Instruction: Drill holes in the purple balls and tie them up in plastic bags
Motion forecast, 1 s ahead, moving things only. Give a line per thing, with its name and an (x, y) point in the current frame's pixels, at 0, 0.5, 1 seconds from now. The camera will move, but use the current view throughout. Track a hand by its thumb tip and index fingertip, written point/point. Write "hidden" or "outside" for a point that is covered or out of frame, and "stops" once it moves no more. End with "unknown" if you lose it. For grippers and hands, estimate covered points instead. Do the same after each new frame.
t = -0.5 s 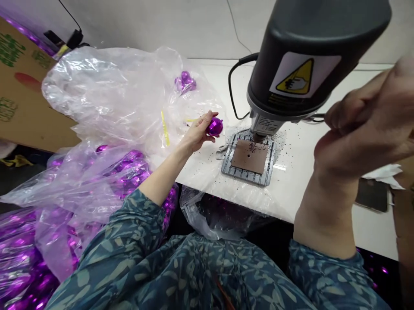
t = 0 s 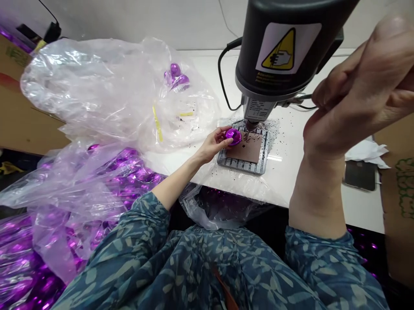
shiny purple ball: (233, 137) (235, 136) (242, 139)
left hand: (233, 140)/(232, 130) (236, 136)/(236, 126) (244, 148)/(239, 132)

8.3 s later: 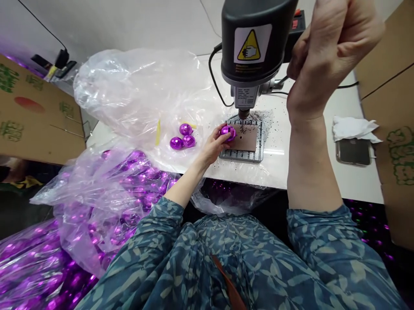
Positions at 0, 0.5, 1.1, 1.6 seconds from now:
shiny purple ball: (228, 133) (236, 131) (242, 134) (243, 133)
left hand: (229, 131)/(228, 124) (237, 134)/(232, 126) (245, 141)/(240, 127) (245, 141)/(240, 127)
right hand: outside/(300, 54) outside/(315, 48) outside/(318, 45) (325, 23)/(306, 81)

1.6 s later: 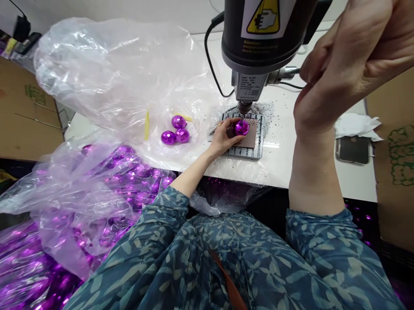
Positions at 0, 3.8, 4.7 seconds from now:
shiny purple ball: (182, 136) (241, 128) (242, 128)
metal drill press lever: (296, 71) (298, 67) (292, 82)

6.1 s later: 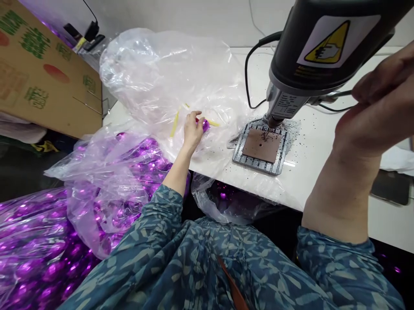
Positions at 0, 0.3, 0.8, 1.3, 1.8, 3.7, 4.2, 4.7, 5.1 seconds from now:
shiny purple ball: (204, 125) (204, 122) (243, 136) (256, 137) (267, 141) (260, 146) hidden hidden hidden
shiny purple ball: (191, 138) (191, 138) (191, 138) (191, 138) (191, 138) (191, 138) (190, 137) (193, 127) (248, 139)
left hand: (202, 119)/(202, 115) (207, 131)/(205, 119) (239, 135)/(235, 120) (256, 140)/(253, 127) (264, 149)/(264, 134) (264, 154)/(257, 139) (197, 130)/(196, 127) (187, 120)/(191, 115) (244, 133)/(246, 134)

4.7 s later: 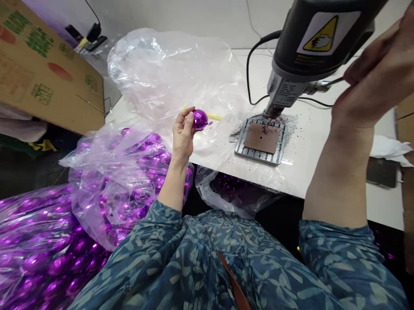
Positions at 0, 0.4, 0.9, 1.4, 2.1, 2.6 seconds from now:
shiny purple ball: (199, 120) (250, 133) (260, 131) (266, 134) stops
metal drill press lever: (336, 81) (337, 83) (339, 84) (340, 83) (331, 90) (326, 96)
left hand: (194, 114)/(197, 109) (247, 126)/(248, 128) (261, 133)/(254, 125) (266, 142)/(265, 128) (269, 143)/(263, 128) (269, 144)/(264, 128)
right hand: outside/(389, 52) outside/(390, 52) outside/(396, 58) outside/(397, 58) (379, 69)/(356, 112) (346, 100)/(334, 131)

